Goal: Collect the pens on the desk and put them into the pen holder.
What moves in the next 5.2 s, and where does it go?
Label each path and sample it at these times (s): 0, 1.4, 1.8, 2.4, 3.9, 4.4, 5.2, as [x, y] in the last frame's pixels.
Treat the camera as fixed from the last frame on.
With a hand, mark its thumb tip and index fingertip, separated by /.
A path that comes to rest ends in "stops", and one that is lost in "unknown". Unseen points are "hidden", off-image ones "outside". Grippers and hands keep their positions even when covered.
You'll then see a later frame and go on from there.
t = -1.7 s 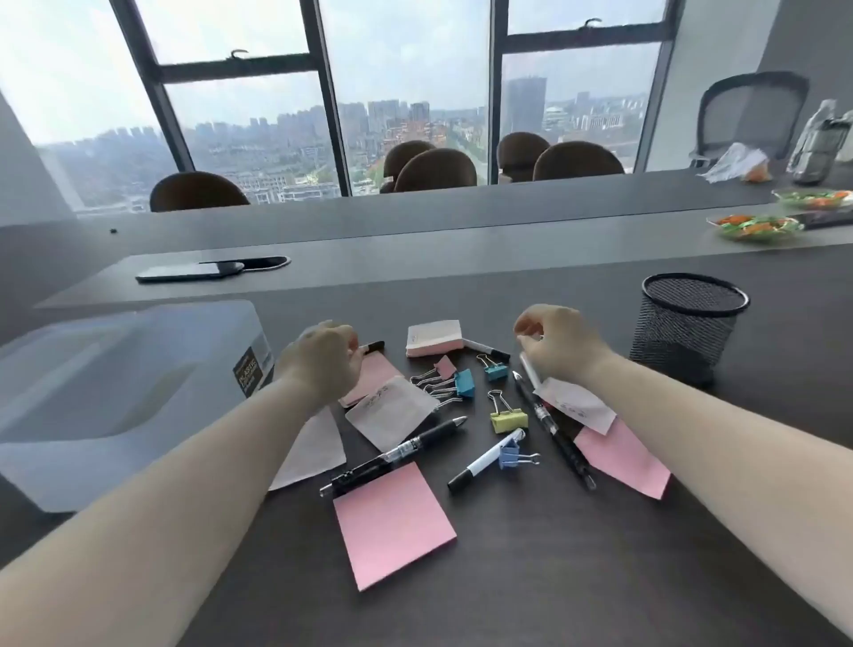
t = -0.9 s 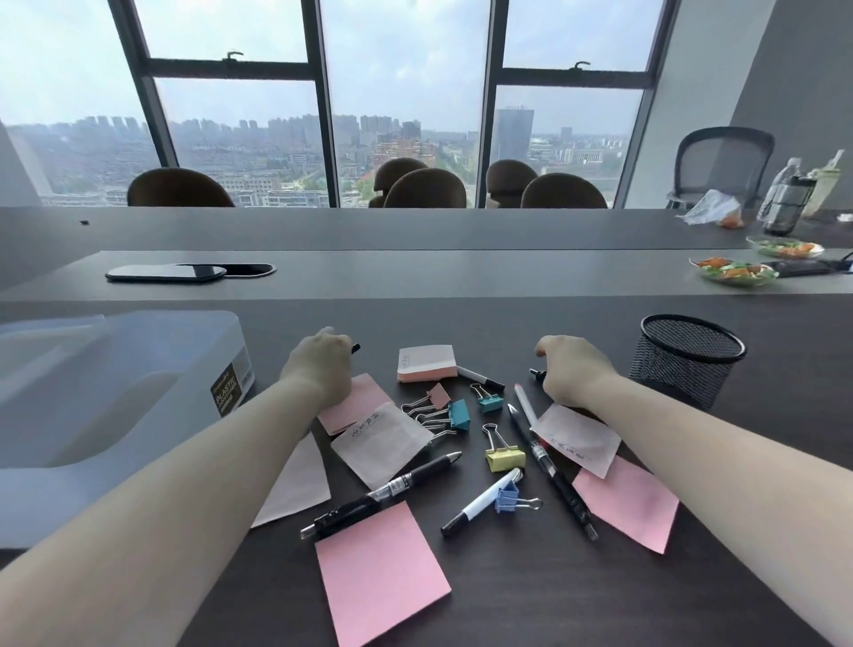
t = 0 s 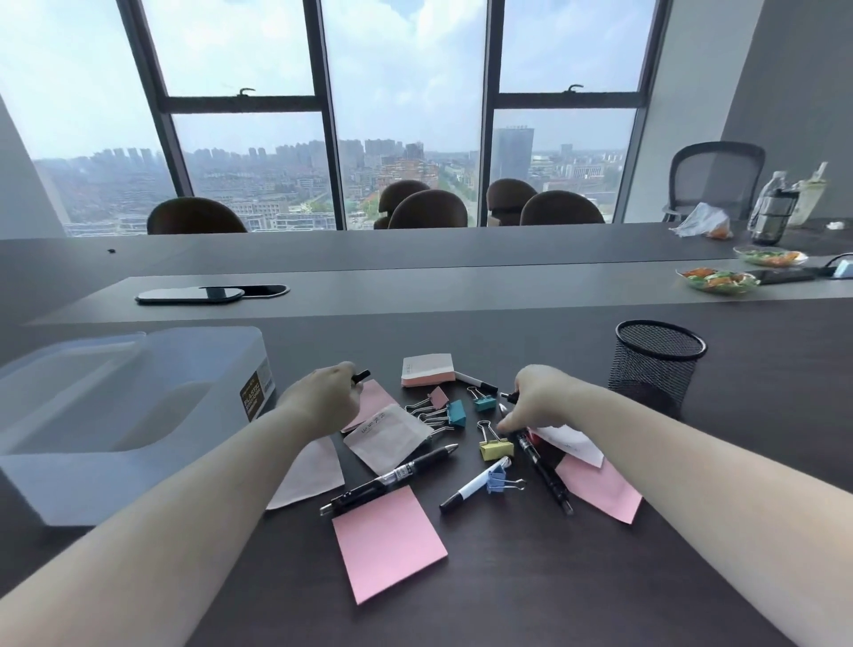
black gel pen: [389, 480] [389, 480] [389, 480] [383, 470] [530, 362] [544, 336] [518, 325]
black gel pen: [538, 463] [476, 379] [470, 393] [427, 445] [537, 363] [555, 357] [529, 343]
slim white pen with black cap: [357, 378] [436, 407] [372, 362] [351, 358] hidden [501, 369] [430, 320]
slim white pen with black cap: [476, 383] [476, 383] [476, 383] [476, 383] [477, 349] [510, 378] hidden
left hand: [356, 376]/[349, 384] [455, 438]/[426, 429] [384, 371]/[388, 383] [375, 356]/[354, 377] [478, 359]/[464, 364] [514, 404]/[488, 389] [443, 309]/[446, 320]
right hand: [500, 424]/[528, 417] [456, 396]/[472, 390] [453, 417]/[456, 411] [425, 469]/[425, 449] [502, 370]/[541, 375] [511, 321]/[533, 344] [493, 312]/[516, 342]

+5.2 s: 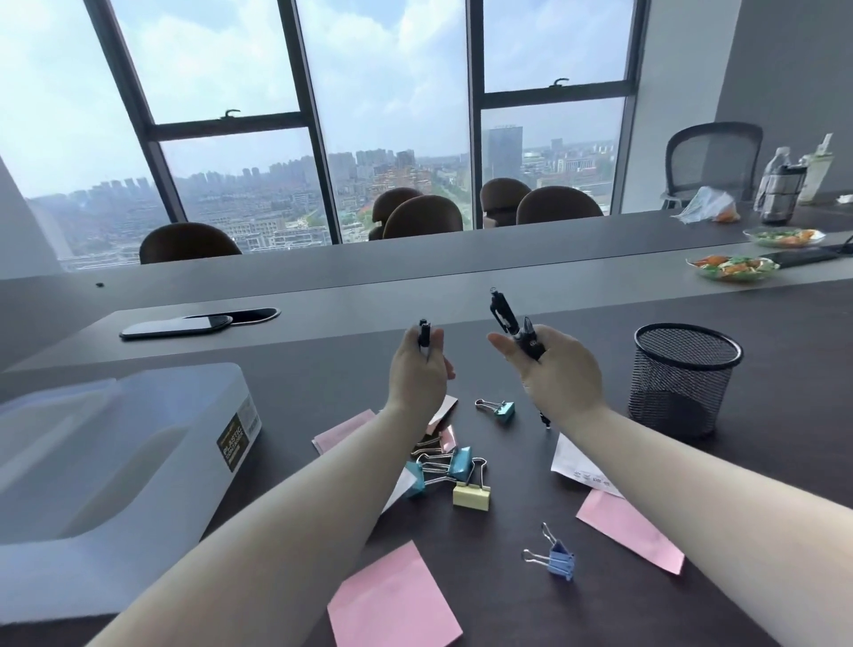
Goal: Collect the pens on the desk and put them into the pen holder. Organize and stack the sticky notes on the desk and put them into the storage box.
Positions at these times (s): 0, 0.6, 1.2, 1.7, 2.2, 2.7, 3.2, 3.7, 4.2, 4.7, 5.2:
black gel pen: [522, 341] [501, 346] [506, 327] [514, 335] [537, 336] [722, 241] [717, 299] [675, 349] stops
black gel pen: [536, 360] [515, 370] [522, 372] [531, 362] [555, 343] [720, 254] hidden hidden hidden hidden hidden
slim white pen with black cap: [424, 341] [425, 350] [429, 359] [428, 359] [432, 349] [617, 241] hidden hidden hidden hidden hidden
white pen with red cap: hidden hidden hidden hidden [436, 340] [626, 255] hidden hidden hidden hidden hidden
left hand: [438, 328]/[442, 341] [440, 333]/[442, 348] [445, 346]/[450, 359] [444, 344]/[449, 357] [452, 329]/[450, 350] [641, 221]/[640, 244] [676, 262]/[659, 277] [570, 263]/[569, 279] [393, 392]/[394, 397] [368, 449]/[346, 432] [382, 478]/[331, 404]
right hand: [493, 329]/[522, 361] [474, 345]/[498, 366] [484, 339]/[500, 337] [487, 332]/[511, 341] [510, 319]/[535, 340] [663, 225]/[694, 251] [673, 271]/[690, 268] [631, 250]/[631, 252] [517, 308]/[512, 313] [475, 398]/[473, 402] [496, 422]/[495, 413]

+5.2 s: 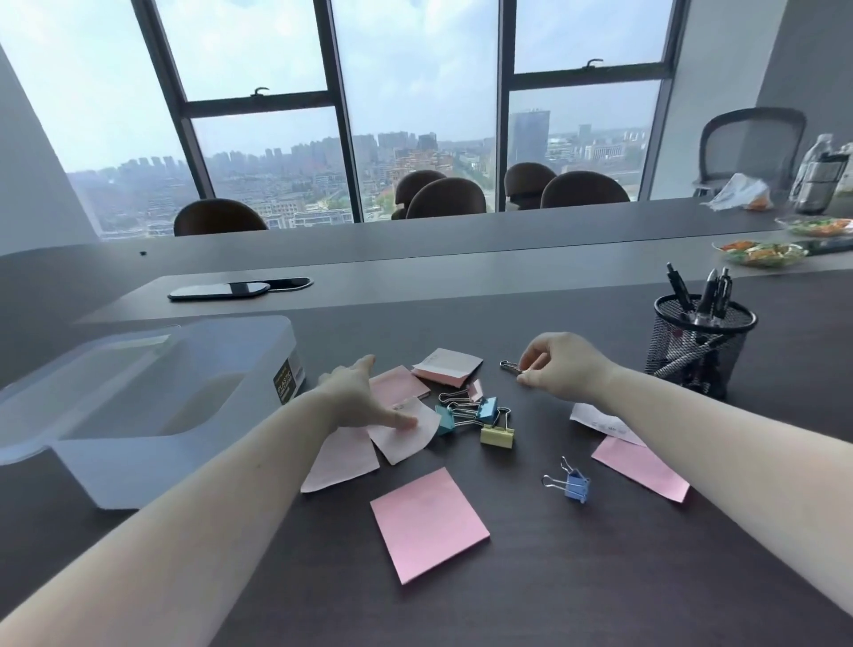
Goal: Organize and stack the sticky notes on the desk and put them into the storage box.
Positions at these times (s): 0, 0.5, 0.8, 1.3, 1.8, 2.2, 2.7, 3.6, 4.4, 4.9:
pale-topped pink sticky note pad: [448, 367] [448, 367] [448, 367] [448, 367] [467, 370] [413, 349] [340, 459] [320, 425] [433, 409] [434, 408]
pink sticky note: [397, 386] [406, 387] [390, 376] [462, 350] [451, 354] [410, 338] [351, 429] [331, 415] [431, 407] [429, 406]
pale sticky note with writing: [341, 459] [341, 459] [341, 459] [341, 459] [341, 459] [341, 459] [341, 459] [318, 402] hidden hidden
pale sticky note with writing: [602, 422] [617, 417] [588, 395] [577, 406] [577, 403] [622, 447] [632, 452] [507, 433] [450, 508] [445, 510]
pink sticky note: [641, 467] [641, 467] [641, 467] [641, 467] [641, 467] [668, 465] [667, 463] [530, 448] [474, 526] [470, 533]
left hand: [418, 419]/[370, 357] [412, 395]/[368, 395] [385, 367]/[371, 369] [454, 331]/[449, 334] [435, 343]/[418, 332] [395, 330]/[405, 327] [352, 416]/[342, 415] [335, 402]/[318, 393] [421, 427]/[410, 410] [417, 430]/[409, 446]
right hand: [522, 375]/[521, 369] [563, 419]/[588, 376] [577, 409]/[570, 372] [575, 417]/[565, 399] [572, 414]/[574, 394] [624, 465]/[621, 441] [628, 484]/[651, 457] [495, 443]/[489, 419] [432, 533]/[431, 473] [442, 535]/[428, 442]

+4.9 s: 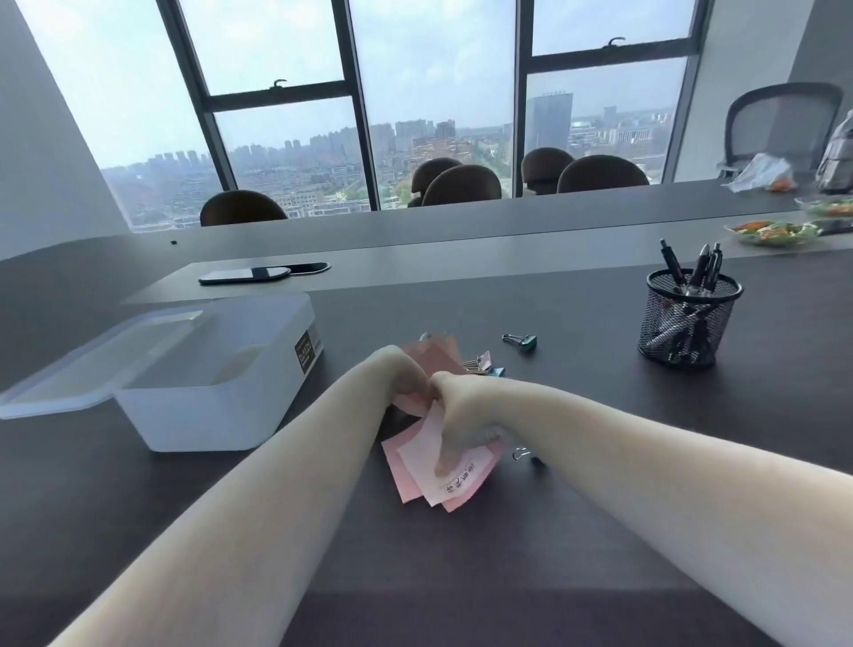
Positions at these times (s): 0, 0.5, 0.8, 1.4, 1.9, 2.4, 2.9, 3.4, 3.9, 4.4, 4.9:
pink sticky note pad: [420, 463] [447, 430] [459, 352] [423, 373] [421, 371] [430, 360] [439, 352] [439, 348] [430, 347] [418, 350] [424, 356]
pale-topped pink sticky note pad: [433, 363] [406, 352] [394, 341] [403, 338] [405, 335] hidden hidden hidden hidden hidden hidden
pink sticky note: [432, 367] [410, 353] [398, 342] hidden hidden hidden hidden hidden hidden hidden hidden
pale sticky note with writing: [420, 384] [420, 384] [420, 384] [420, 384] [420, 384] [420, 384] [389, 331] [406, 311] [404, 335] hidden hidden
pale sticky note with writing: [446, 460] [470, 433] [467, 360] [430, 382] [423, 378] [432, 367] [439, 356] [439, 350] [430, 349] [418, 354] [424, 359]
pink sticky note: [467, 476] [488, 449] [485, 381] hidden hidden hidden hidden hidden hidden hidden hidden
left hand: [422, 392]/[415, 403] [411, 367]/[398, 345] [400, 348]/[407, 333] [432, 382]/[433, 369] [411, 325]/[413, 332] [393, 309]/[421, 329] [389, 325]/[354, 328] [399, 309]/[401, 321] [405, 365]/[421, 344] [381, 292]/[402, 312] [400, 312]/[415, 334]
right hand: [440, 474]/[432, 400] [462, 439]/[460, 413] [453, 364]/[452, 342] [427, 387]/[431, 343] [450, 384]/[430, 337] [442, 373]/[434, 354] [443, 359]/[440, 351] [445, 354]/[445, 344] [440, 349]/[448, 330] [435, 355]/[433, 320] [441, 358]/[422, 317]

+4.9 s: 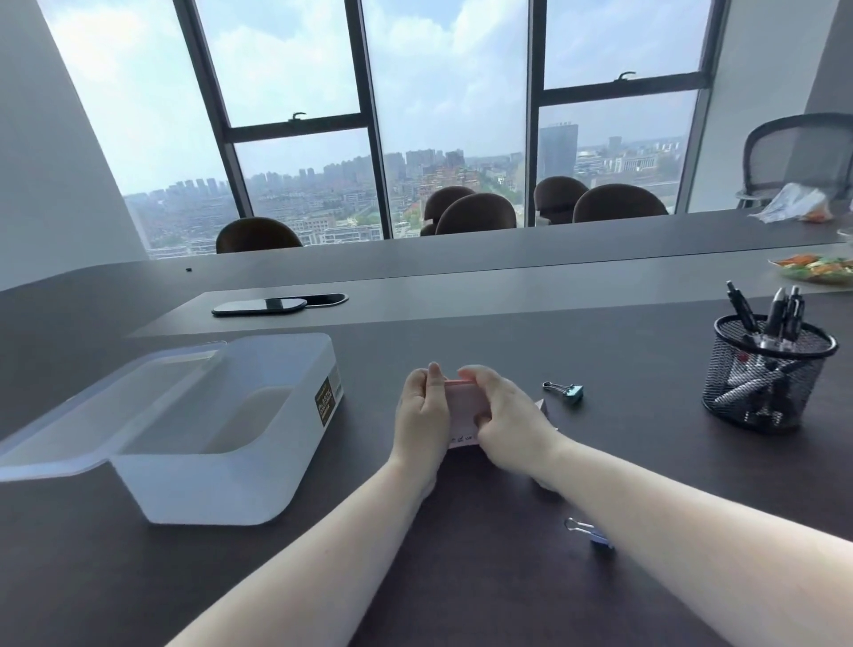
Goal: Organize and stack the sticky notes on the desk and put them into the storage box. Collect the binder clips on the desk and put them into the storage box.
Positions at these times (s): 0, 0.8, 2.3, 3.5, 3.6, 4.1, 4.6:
pink sticky note pad: [461, 412] [466, 391] [265, 369] [261, 404] stops
pale sticky note with writing: [461, 416] [466, 393] [265, 368] [261, 402] stops
small teal binder clip: [573, 394] [573, 394] [573, 394] hidden hidden hidden [552, 393]
left hand: [433, 361]/[451, 387] [433, 378]/[448, 370] [238, 350]/[260, 354] [234, 350]/[244, 355] [246, 341]/[251, 344] [423, 371]/[402, 358] [484, 417]/[473, 400]
right hand: [481, 416]/[457, 366] [477, 402]/[480, 359] [453, 374]/[450, 382] [457, 360]/[456, 368] [473, 359]/[471, 367] [538, 373]/[535, 370] [531, 393]/[535, 390]

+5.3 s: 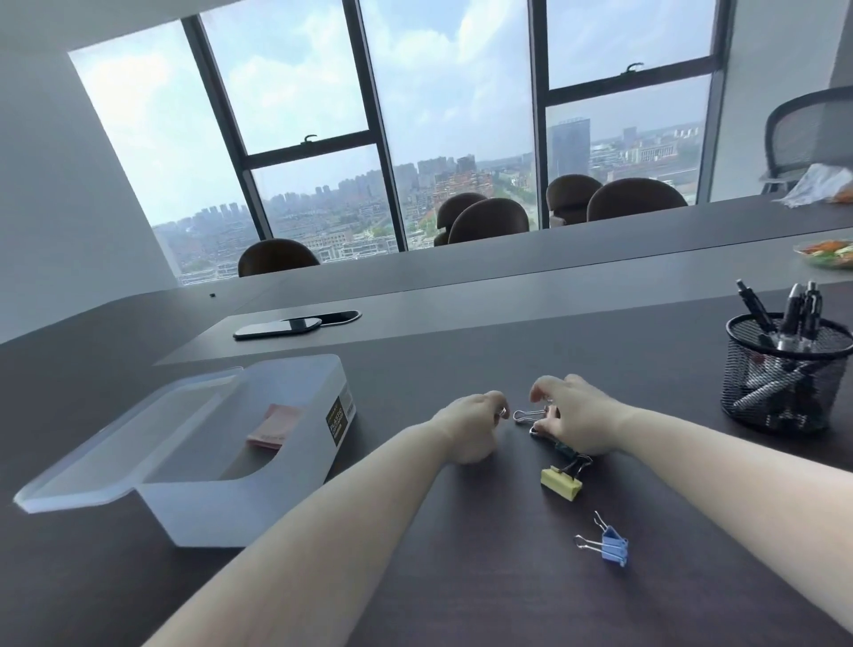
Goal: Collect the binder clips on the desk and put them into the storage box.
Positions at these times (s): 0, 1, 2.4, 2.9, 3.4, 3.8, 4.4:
yellow binder clip: [561, 483] [561, 483] [488, 455] hidden hidden hidden hidden
light blue binder clip: [614, 547] [614, 547] [550, 504] [311, 395] hidden hidden hidden
turquoise binder clip: [565, 454] [547, 437] hidden hidden hidden hidden hidden
teal binder clip: [503, 414] hidden hidden hidden [197, 462] [233, 461] [283, 459]
pink binder clip: [552, 416] [577, 410] hidden hidden hidden hidden hidden
left hand: [490, 423]/[502, 413] [562, 445]/[557, 428] [500, 457]/[492, 451] [258, 373]/[271, 375] [230, 454]/[224, 450] [229, 460]/[230, 443] [138, 423]/[137, 416]
right hand: [532, 424]/[533, 402] [589, 406]/[573, 410] [556, 514]/[562, 509] [314, 394]/[317, 392] [244, 451]/[244, 447] [249, 463]/[254, 447] [293, 391]/[295, 382]

